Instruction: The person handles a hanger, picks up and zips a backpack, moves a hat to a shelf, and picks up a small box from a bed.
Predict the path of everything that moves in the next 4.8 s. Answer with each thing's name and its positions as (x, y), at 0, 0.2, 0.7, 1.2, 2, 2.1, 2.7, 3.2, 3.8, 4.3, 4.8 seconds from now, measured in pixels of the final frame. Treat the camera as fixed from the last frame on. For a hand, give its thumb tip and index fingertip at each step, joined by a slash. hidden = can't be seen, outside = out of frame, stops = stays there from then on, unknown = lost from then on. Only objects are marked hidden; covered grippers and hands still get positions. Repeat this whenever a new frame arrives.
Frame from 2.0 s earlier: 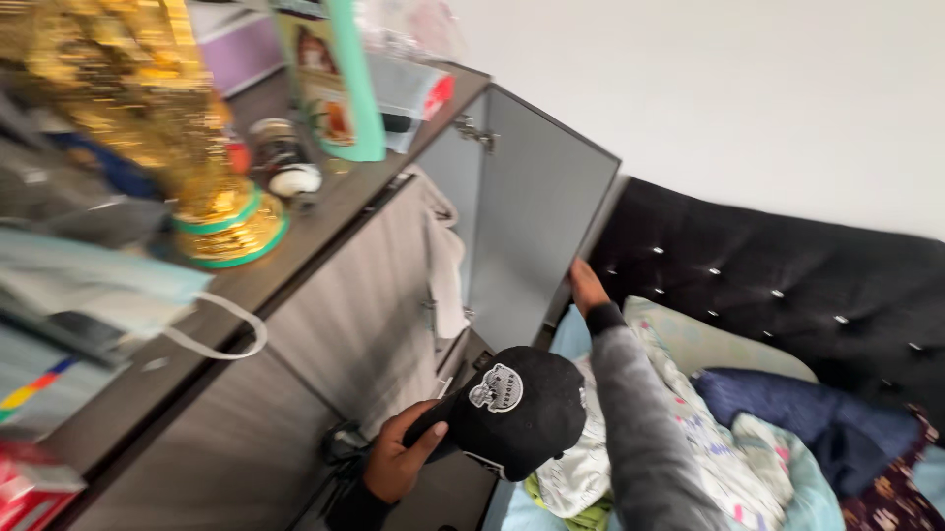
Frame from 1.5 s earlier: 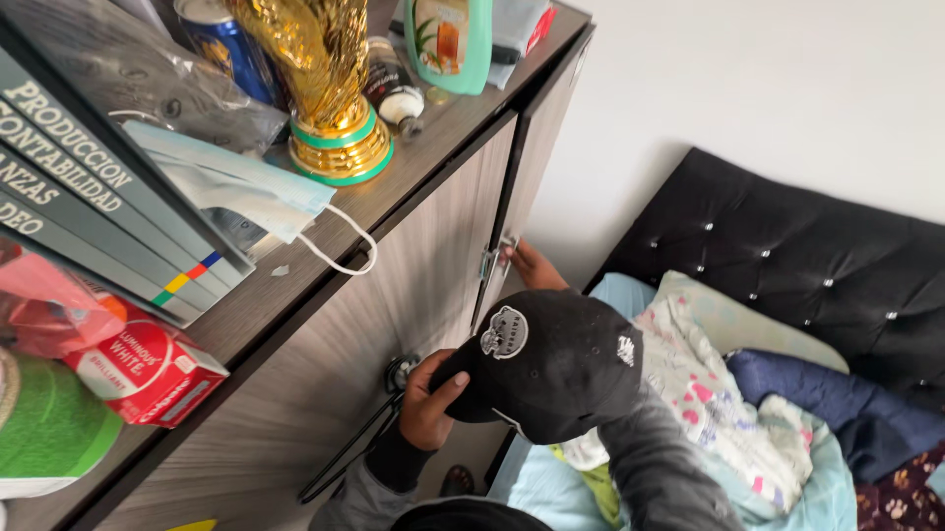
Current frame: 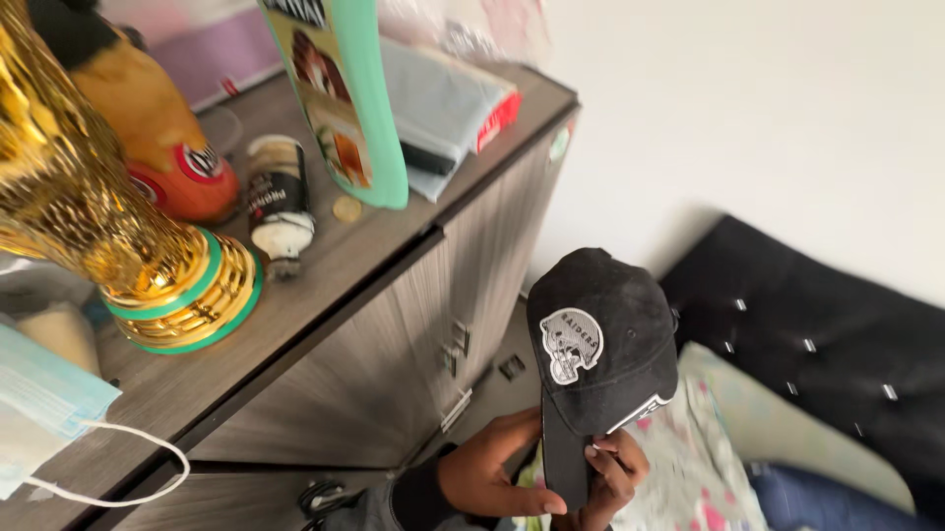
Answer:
black Raiders baseball cap: (598, 354) (600, 304) (635, 260) (679, 168) outside outside hidden hidden outside outside outside
left hand: (555, 508)/(580, 425) (584, 439)/(596, 363) (604, 353)/(613, 310) (628, 299)/(617, 241) (661, 135)/(687, 71) (759, 12)/outside unknown
right hand: (579, 450)/(602, 454) (568, 413)/(595, 403) (603, 357)/(617, 334) (666, 262)/(692, 257) outside outside outside outside outside outside outside

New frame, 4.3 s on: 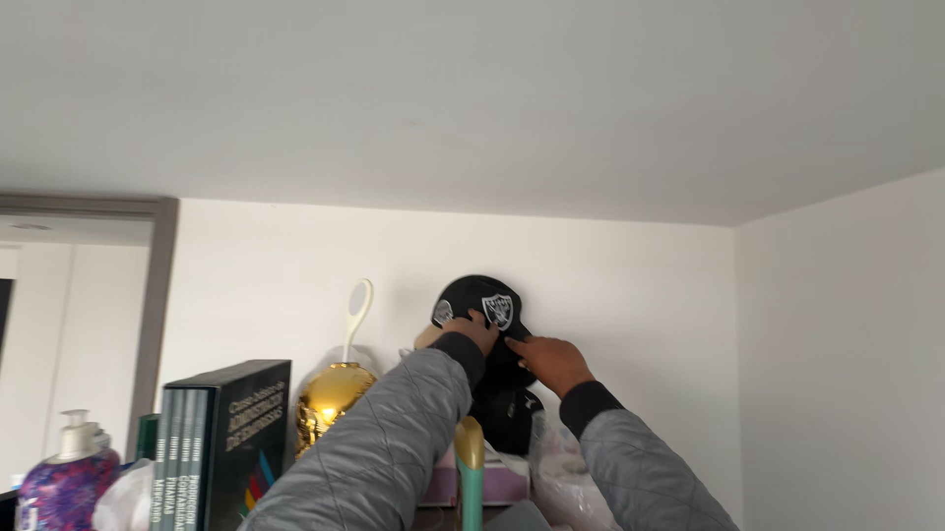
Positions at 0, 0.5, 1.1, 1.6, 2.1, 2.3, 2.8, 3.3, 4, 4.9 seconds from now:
left hand: (482, 343)/(492, 322) (496, 323)/(491, 328) (476, 336)/(477, 336) (488, 335)/(491, 324) outside/(565, 494) outside outside outside outside unknown
right hand: (525, 363)/(510, 340) (520, 330)/(522, 323) (498, 337)/(496, 327) (516, 351)/(505, 330) (567, 429)/(562, 416) (654, 508)/(633, 483) outside outside unknown

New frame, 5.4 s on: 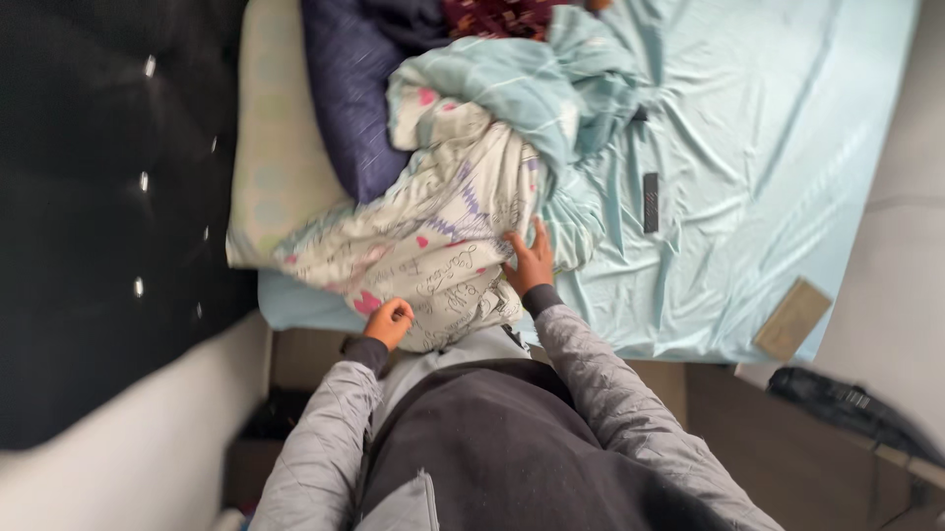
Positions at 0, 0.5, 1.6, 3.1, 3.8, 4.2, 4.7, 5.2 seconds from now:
white and teal printed comforter: (458, 214) (475, 224) (487, 212) (467, 205) stops
left hand: (407, 311)/(408, 309) (434, 312)/(427, 279) (558, 294)/(561, 272) (607, 309)/(606, 304) (650, 318)/(638, 314) (663, 330)/(656, 328) (643, 333)/(635, 331) (680, 334)/(664, 334)
right hand: (507, 261)/(508, 234) (503, 293)/(506, 279) (641, 362)/(635, 359) (655, 355)/(649, 348) (696, 342)/(687, 336) (729, 341)/(717, 336) (739, 347)/(726, 342) (739, 343)/(726, 337)

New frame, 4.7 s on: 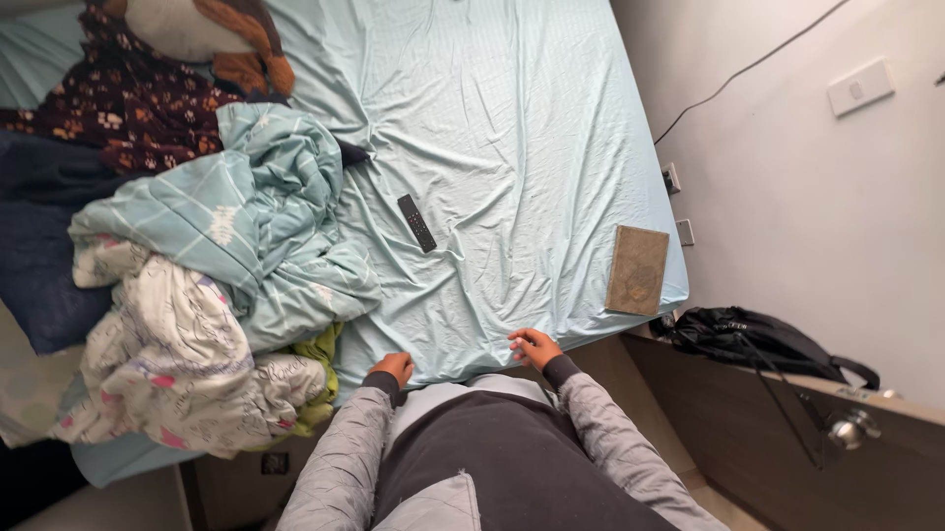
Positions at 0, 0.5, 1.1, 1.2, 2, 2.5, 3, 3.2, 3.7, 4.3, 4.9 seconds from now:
left hand: (415, 363)/(411, 364) (438, 352)/(427, 357) (521, 362)/(507, 349) (518, 356)/(504, 345) (506, 360)/(502, 359) (474, 332)/(466, 331) (447, 312)/(444, 316) (459, 264)/(438, 269) (435, 150)/(406, 162) (430, 134)/(376, 103) (432, 137)/(376, 109)
right hand: (516, 337)/(507, 337) (508, 334)/(499, 332) (586, 327)/(576, 327) (586, 328)/(577, 329) (591, 348)/(580, 343) (584, 302)/(573, 299) (521, 229)/(512, 227) (512, 198)/(504, 195) (520, 155)/(508, 121) (514, 154)/(502, 131) outside

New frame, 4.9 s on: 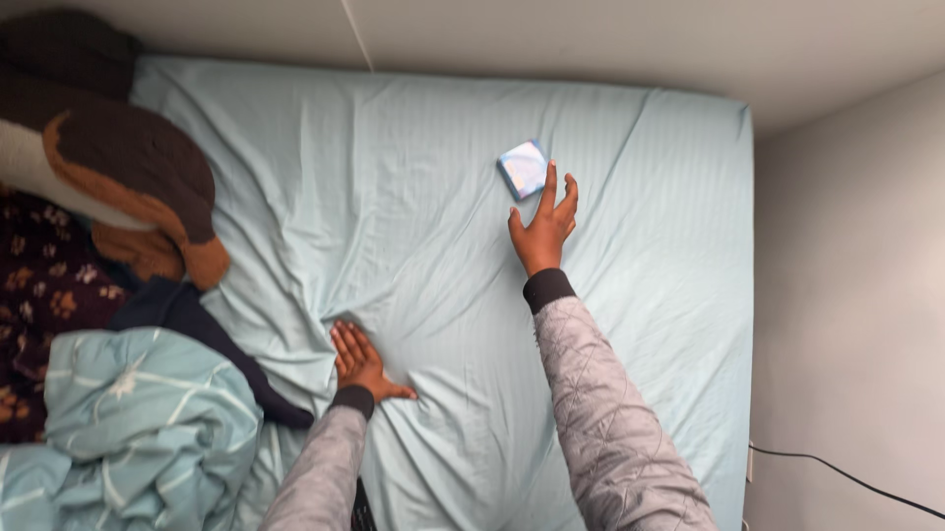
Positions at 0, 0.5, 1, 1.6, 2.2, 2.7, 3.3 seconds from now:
small blue box: (523, 170) (533, 204) (519, 504) outside outside outside outside
left hand: (417, 395)/(348, 325) (419, 393)/(353, 325) outside/(410, 512) outside outside outside outside
right hand: (515, 212)/(554, 165) (525, 239)/(554, 202) outside/(537, 508) outside outside outside outside

